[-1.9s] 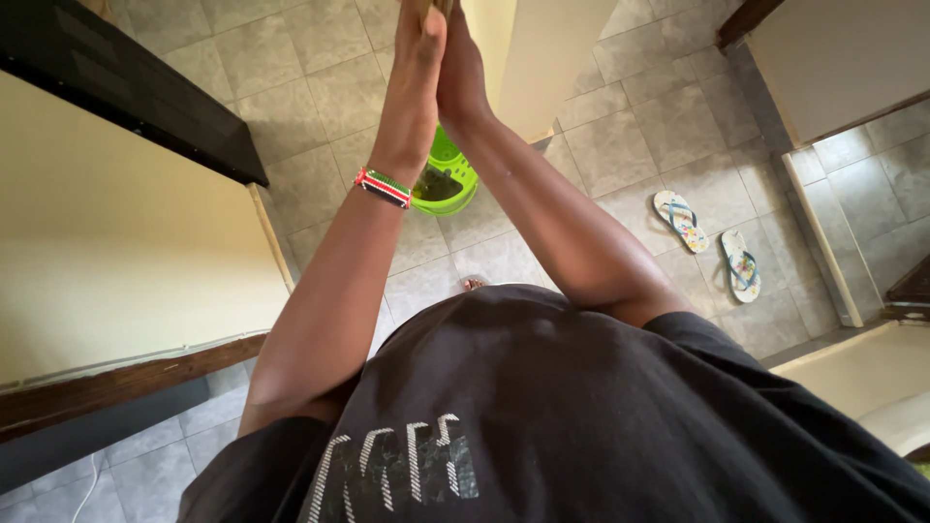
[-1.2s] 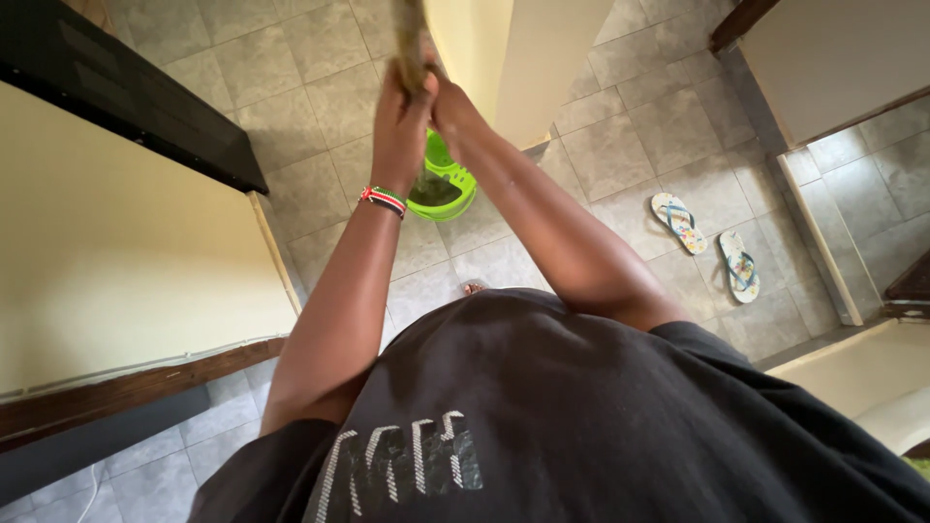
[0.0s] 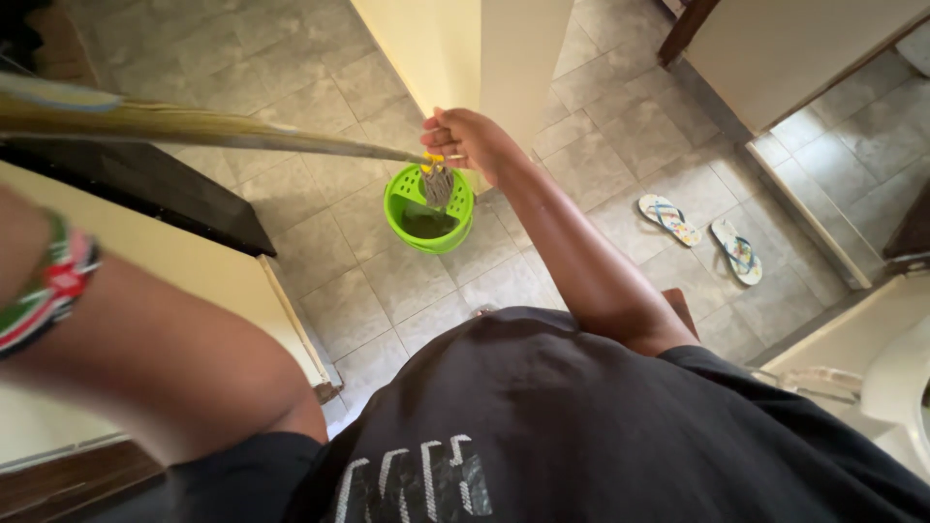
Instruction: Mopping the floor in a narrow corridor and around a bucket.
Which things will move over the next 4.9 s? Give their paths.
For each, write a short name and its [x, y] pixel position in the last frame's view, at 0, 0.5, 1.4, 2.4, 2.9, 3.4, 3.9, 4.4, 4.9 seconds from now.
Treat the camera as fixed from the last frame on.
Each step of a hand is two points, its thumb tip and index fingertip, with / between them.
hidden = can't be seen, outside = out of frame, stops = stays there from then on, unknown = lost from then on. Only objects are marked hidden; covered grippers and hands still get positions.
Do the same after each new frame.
string mop with wooden handle: [305, 142] [293, 187] [274, 182] outside outside outside outside outside outside
left hand: outside/[69, 104] [147, 168]/[146, 192] [39, 144]/[67, 149] outside outside outside outside outside outside
right hand: [441, 112]/[426, 128] [392, 203]/[376, 216] [358, 179]/[349, 178] unknown

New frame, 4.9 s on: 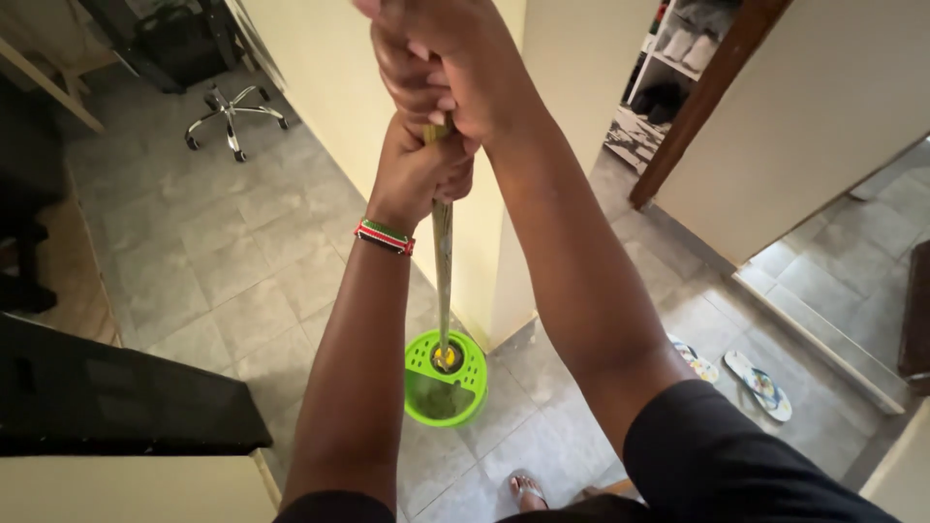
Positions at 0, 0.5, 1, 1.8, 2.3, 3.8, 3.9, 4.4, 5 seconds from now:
string mop with wooden handle: [442, 218] [457, 239] [474, 356] [455, 420] [420, 388] outside outside outside outside
left hand: [470, 138]/[456, 149] [480, 170]/[471, 175] [493, 314]/[488, 321] [433, 405]/[421, 446] [450, 395]/[448, 427] outside outside outside unknown
right hand: [385, 7]/[438, 54] [397, 24]/[451, 79] unknown

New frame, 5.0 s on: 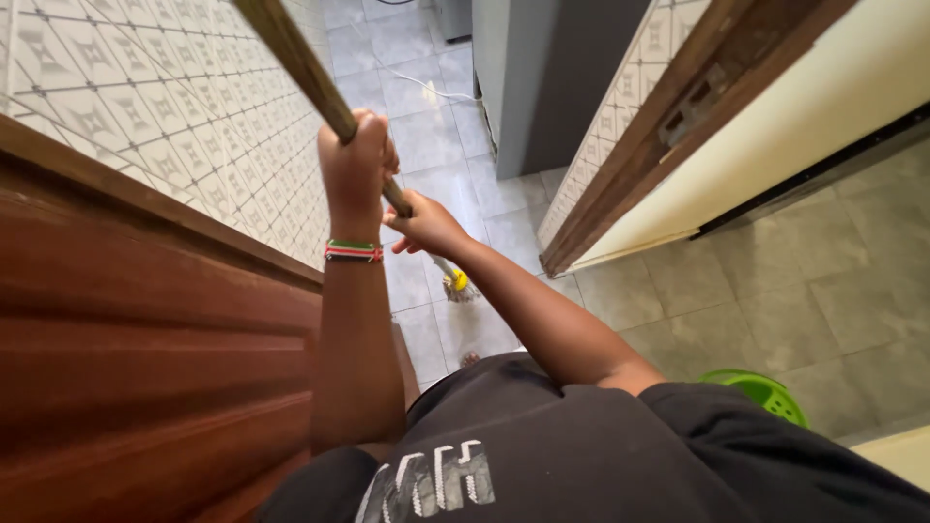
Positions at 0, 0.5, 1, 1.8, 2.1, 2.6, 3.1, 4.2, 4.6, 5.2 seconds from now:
string mop with wooden handle: [397, 199] [338, 143] [325, 14] outside outside outside outside outside outside outside
left hand: [380, 119]/[373, 149] [306, 67]/[305, 94] outside outside outside outside outside outside outside outside
right hand: [385, 215]/[393, 214] [333, 166]/[337, 160] [315, 48]/[313, 37] outside outside outside outside outside outside outside

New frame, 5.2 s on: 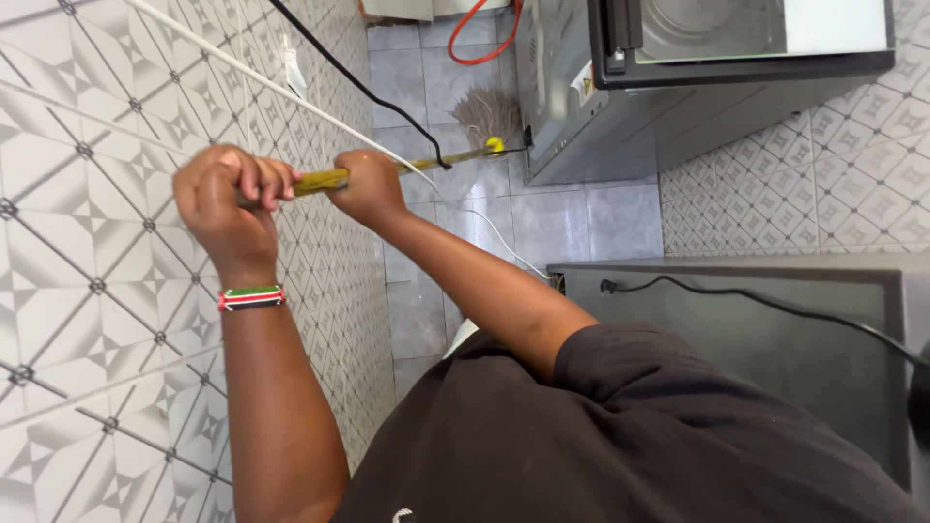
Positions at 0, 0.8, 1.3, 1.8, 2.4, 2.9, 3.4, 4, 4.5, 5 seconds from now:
string mop with wooden handle: [400, 169] [387, 202] [334, 361] [392, 315] [399, 369] [411, 322] [388, 368] [422, 409] [437, 478] [412, 409]
left hand: [230, 162]/[245, 195] [384, 266]/[388, 278] [252, 430]/[271, 437] [331, 395]/[336, 399] [270, 417]/[277, 436] [400, 399]/[397, 399] [291, 443]/[302, 455] [262, 482]/[277, 491] outside [405, 522]/[407, 517]
right hand: [326, 184]/[341, 182] [362, 222]/[376, 220] [303, 339]/[322, 330] [362, 318]/[370, 311] [342, 339]/[357, 341] [383, 307]/[396, 310] [333, 357]/[347, 350] [359, 399]/[372, 388] [378, 436]/[394, 428] [389, 407]/[396, 401]

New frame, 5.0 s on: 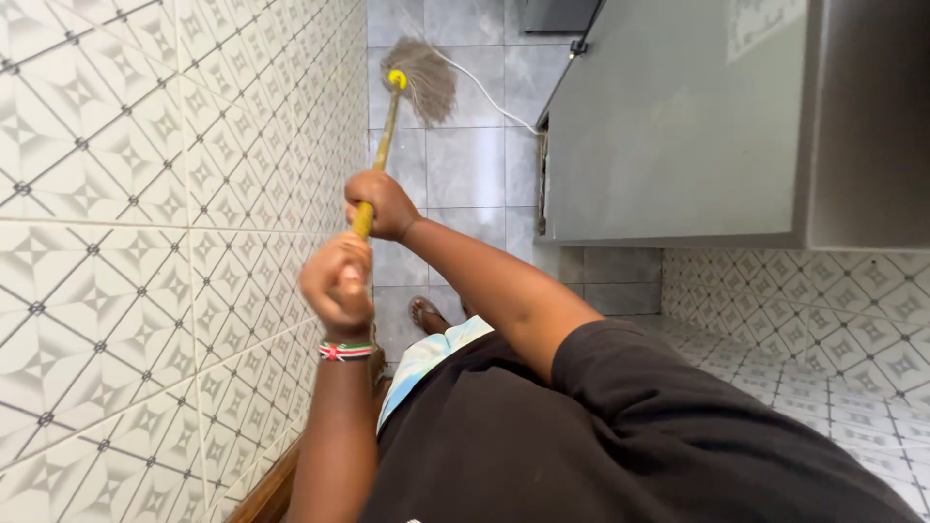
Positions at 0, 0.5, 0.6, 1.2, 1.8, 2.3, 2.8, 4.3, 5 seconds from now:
string mop with wooden handle: [378, 167] [387, 191] [381, 171] [370, 241] [319, 505] [363, 419] [391, 376] [364, 481] outside
left hand: [353, 267]/[357, 277] [422, 303]/[416, 299] [411, 278]/[407, 276] [384, 358]/[380, 358] outside outside [285, 510]/[304, 518] outside outside
right hand: [347, 209]/[358, 204] [382, 233]/[389, 226] [376, 214]/[383, 209] [378, 269]/[369, 270] [270, 511]/[267, 489] [335, 443]/[330, 433] [349, 382]/[362, 373] [340, 468]/[341, 458] outside

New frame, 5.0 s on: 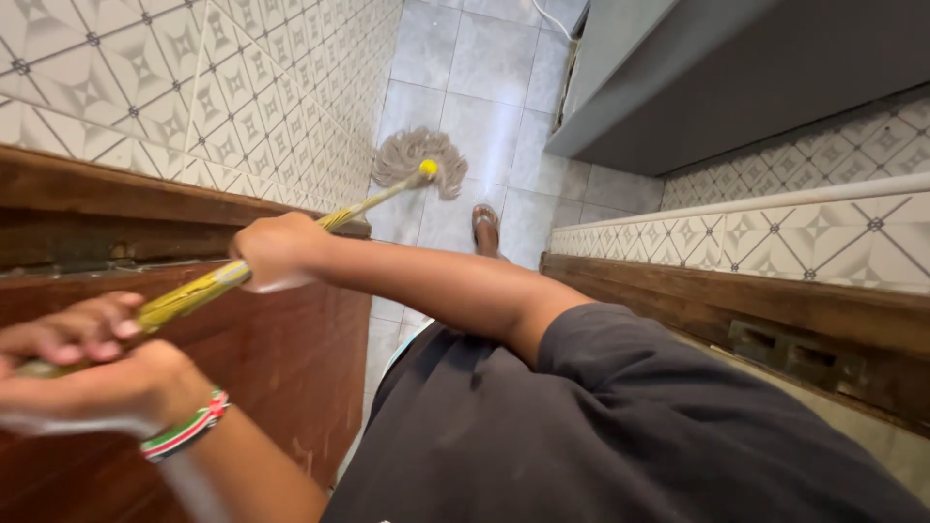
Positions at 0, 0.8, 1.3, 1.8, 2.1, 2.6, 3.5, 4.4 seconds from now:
string mop with wooden handle: [320, 227] [434, 185] [546, 117] [594, 72] [623, 37] [521, 2] [467, 187] [388, 328]
left hand: outside/[75, 363] [183, 164]/[213, 192] [420, 56]/[424, 81] outside outside outside [310, 127]/[316, 162] [239, 460]/[263, 475]
right hand: [243, 279]/[253, 271] [366, 205]/[371, 202] [493, 132]/[501, 135] [539, 83]/[544, 88] [565, 28]/[568, 51] outside [415, 178]/[425, 187] [321, 340]/[320, 327]

